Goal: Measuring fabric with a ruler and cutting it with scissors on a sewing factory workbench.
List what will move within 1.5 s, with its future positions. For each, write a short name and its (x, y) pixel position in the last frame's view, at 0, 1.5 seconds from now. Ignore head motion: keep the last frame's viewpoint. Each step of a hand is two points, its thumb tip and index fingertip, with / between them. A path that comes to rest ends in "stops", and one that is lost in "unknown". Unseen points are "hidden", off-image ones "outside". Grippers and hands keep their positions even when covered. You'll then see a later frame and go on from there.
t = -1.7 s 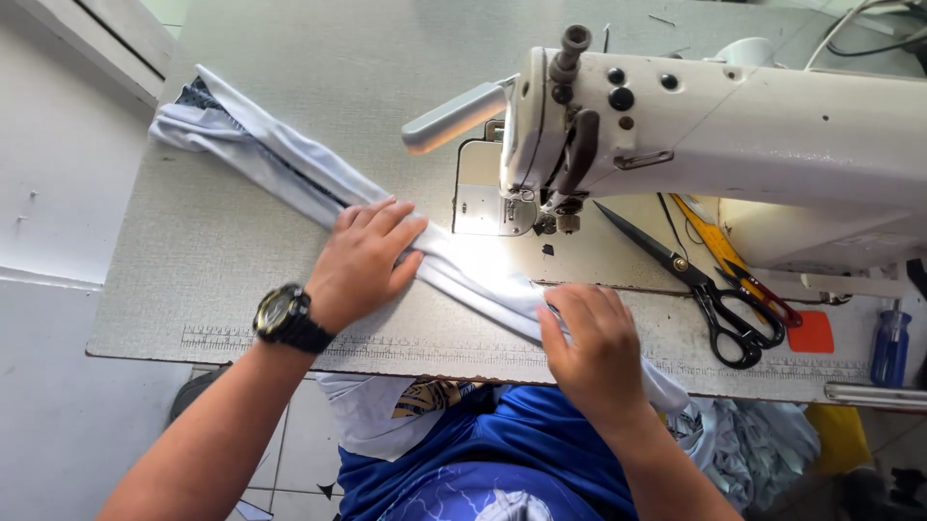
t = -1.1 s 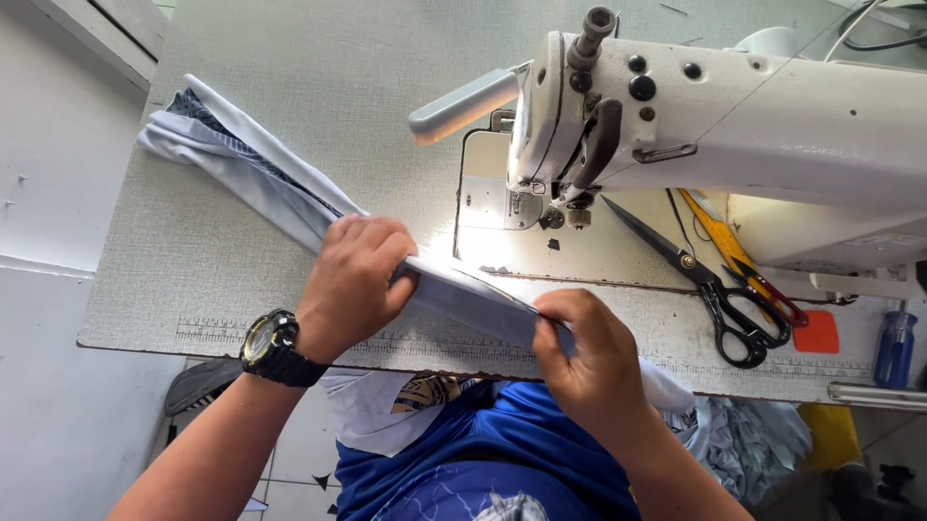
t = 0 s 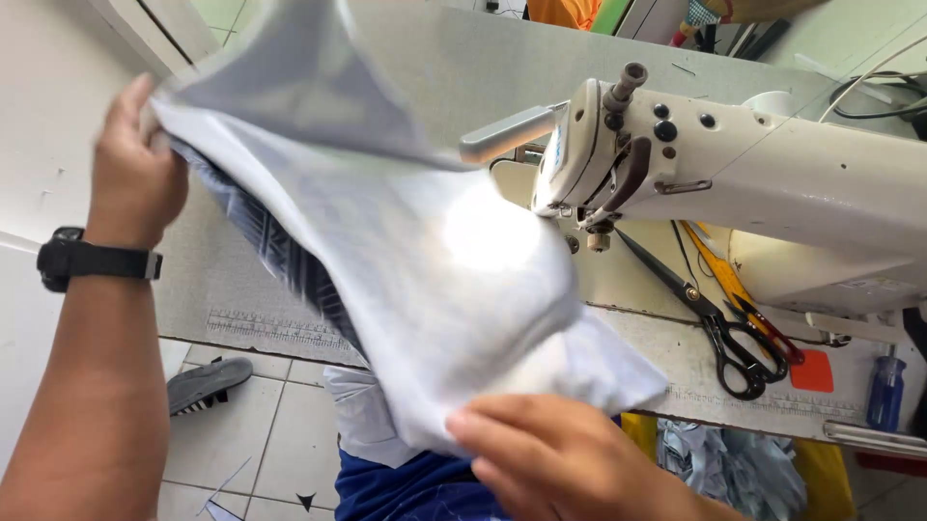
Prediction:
patterned jersey fabric with white reverse: (406, 246) (389, 196)
left hand: (164, 135)/(156, 89) (406, 148)/(371, 102)
right hand: (496, 474)/(475, 427) (505, 342)/(514, 315)

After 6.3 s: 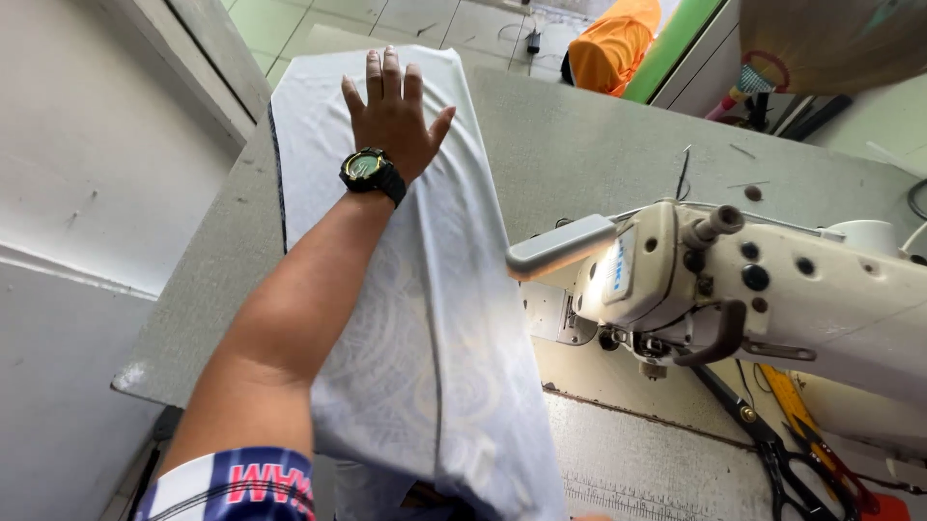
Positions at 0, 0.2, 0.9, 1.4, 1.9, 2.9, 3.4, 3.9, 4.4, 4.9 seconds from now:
patterned jersey fabric with white reverse: (420, 282) (426, 270) (413, 280) (413, 276) (411, 277) (383, 268) (348, 275) (418, 300) (407, 289) (408, 273)
left hand: (446, 107)/(405, 67) (355, 120)/(347, 111) (295, 162)/(284, 167) (288, 167)/(285, 170) (274, 165)/(275, 167) (254, 163)/(257, 177) (363, 192)/(340, 149) (446, 181)/(387, 183) (466, 322)/(443, 255) (442, 301)/(417, 251)

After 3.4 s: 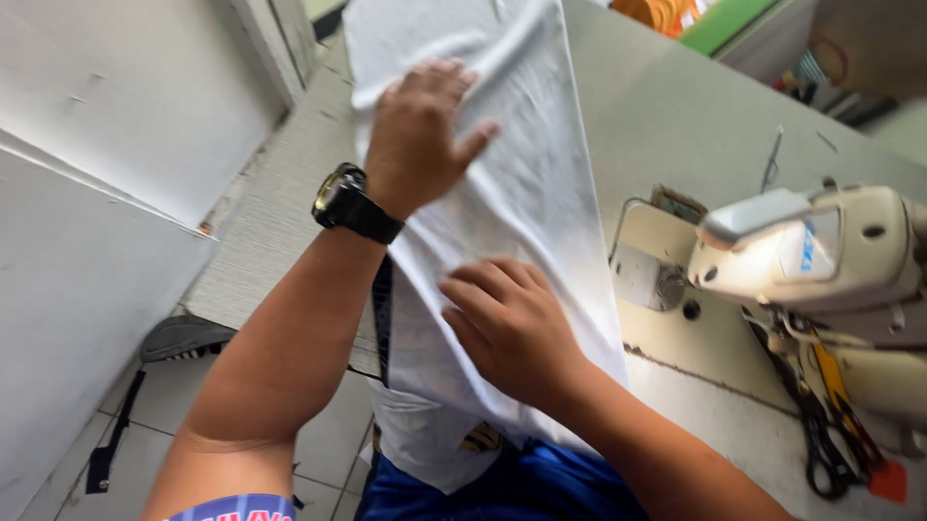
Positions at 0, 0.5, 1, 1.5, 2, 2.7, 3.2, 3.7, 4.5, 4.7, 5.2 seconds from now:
patterned jersey fabric with white reverse: (485, 217) (481, 243) (492, 223) (493, 206) (482, 213) (486, 218) (478, 202) (468, 200) (475, 193) (470, 190) (473, 183)
left hand: (498, 125)/(475, 69) (558, 125)/(492, 118) (584, 279)/(564, 207) (553, 254)/(537, 199) (362, 231)/(363, 237) (497, 258)/(508, 238) (610, 368)/(610, 281) (604, 279)/(601, 196) (607, 294)/(600, 217) (602, 260)/(598, 196) (604, 316)/(599, 236)
right hand: (446, 308)/(442, 288) (684, 431)/(688, 407) (627, 433)/(649, 394) (615, 462)/(640, 418) (613, 464)/(635, 415) (613, 462)/(635, 415) (584, 479)/(612, 437) (584, 479)/(609, 436) (589, 481)/(614, 439) stops

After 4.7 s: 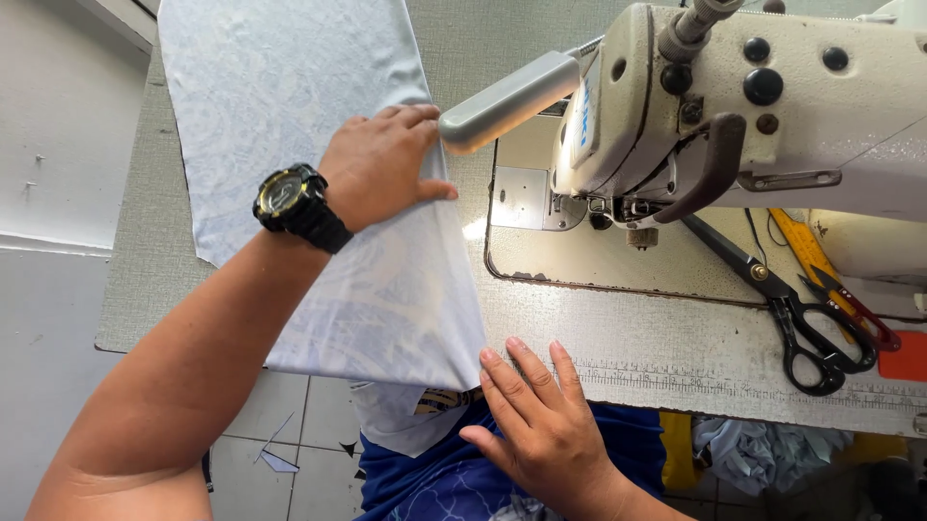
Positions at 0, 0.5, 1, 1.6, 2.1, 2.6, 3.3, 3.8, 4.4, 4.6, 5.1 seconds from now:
patterned jersey fabric with white reverse: (319, 159) (313, 152) (320, 153) (319, 157) (314, 159) (318, 160) (328, 160) (328, 160) (323, 168) (302, 186) (310, 215)
left hand: (458, 192)/(442, 123) (469, 253)/(449, 167) (454, 183)/(434, 104) (480, 315)/(462, 215) (461, 235)/(435, 137) (467, 231)/(445, 125) (416, 139)/(386, 67) (206, 398)/(220, 396) (311, 376)/(324, 360) (317, 386)/(331, 360) (276, 359)/(346, 377)
right hand: (456, 429)/(481, 382) (457, 430)/(481, 381) (458, 433)/(481, 382) (462, 431)/(484, 382) (461, 434)/(485, 383) (461, 430)/(486, 382) (518, 371)/(527, 332) (557, 239)/(553, 248) (536, 246)/(533, 240) (347, 401)/(360, 371) (313, 412)/(330, 380)

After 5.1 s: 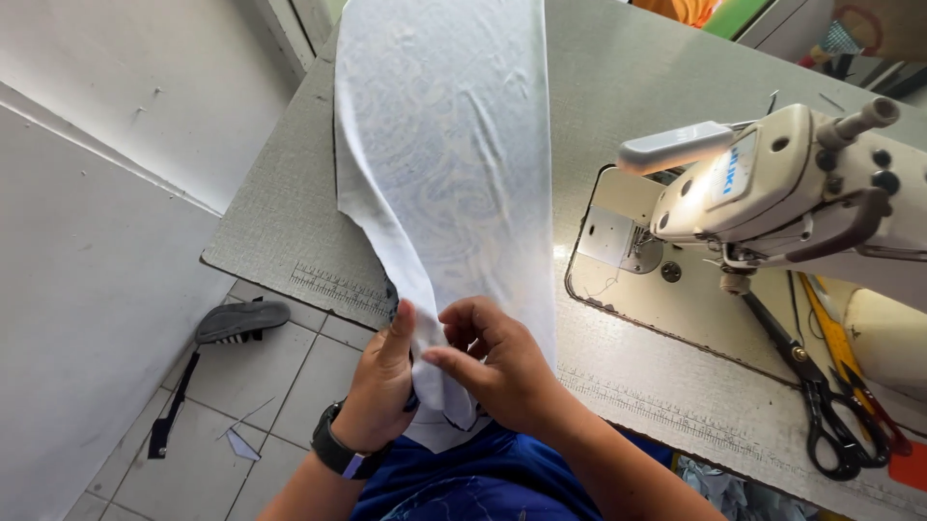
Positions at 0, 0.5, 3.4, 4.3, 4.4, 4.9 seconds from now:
patterned jersey fabric with white reverse: (449, 195) (458, 206) (475, 243) (474, 246) (473, 248) (488, 260)
yellow wooden ruler: (833, 333) (833, 333) (822, 308) (874, 402) (858, 458) (636, 453)
left hand: (402, 302)/(444, 339) (345, 329)/(345, 358) (418, 149)/(394, 119) (416, 153)/(389, 122) (418, 153)/(390, 121) (435, 183)/(408, 166)
right hand: (426, 355)/(443, 334) (608, 327)/(605, 315) (829, 339)/(829, 335) (884, 440)/(885, 440) outside/(880, 513) outside/(644, 516)

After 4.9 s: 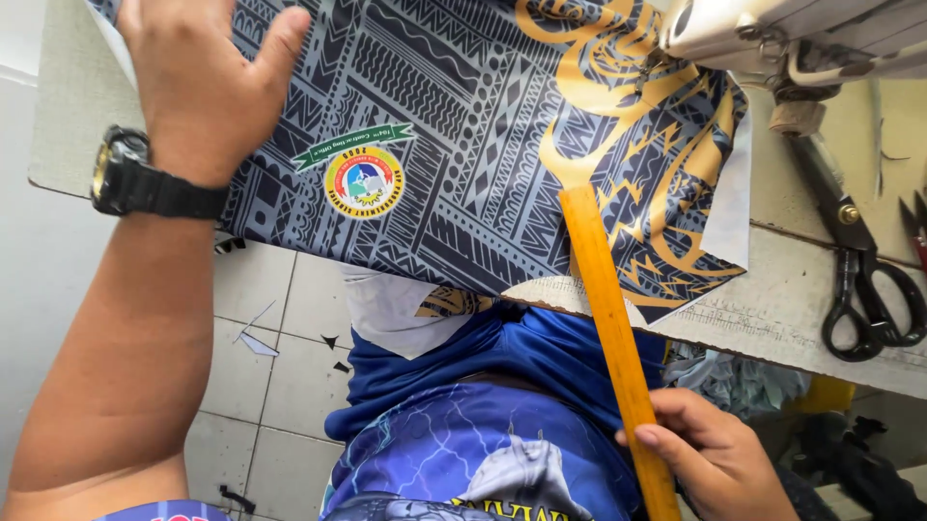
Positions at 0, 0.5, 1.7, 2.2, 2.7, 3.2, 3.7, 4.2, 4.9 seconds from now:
yellow wooden ruler: (620, 355) (517, 308) (503, 256) (505, 264) (505, 266) (509, 270) (511, 258) (510, 281) (498, 284)
red-orange tailor's chalk: hidden hidden hidden hidden hidden hidden outside (815, 316) (500, 108)
left hand: (301, 13)/outside (441, 147)/(425, 88) (482, 208)/(478, 149) (489, 211)/(474, 153) (497, 222)/(467, 163) (502, 224)/(481, 155) (490, 229)/(476, 152) (493, 230)/(471, 152) (485, 230)/(460, 151)
right hand: (647, 431)/(628, 415) (538, 380)/(525, 361) (533, 371)/(521, 370) (537, 378)/(525, 379) (542, 377)/(530, 376) (552, 384)/(539, 372) outside (780, 313)/(814, 313) (510, 94)/(506, 73)

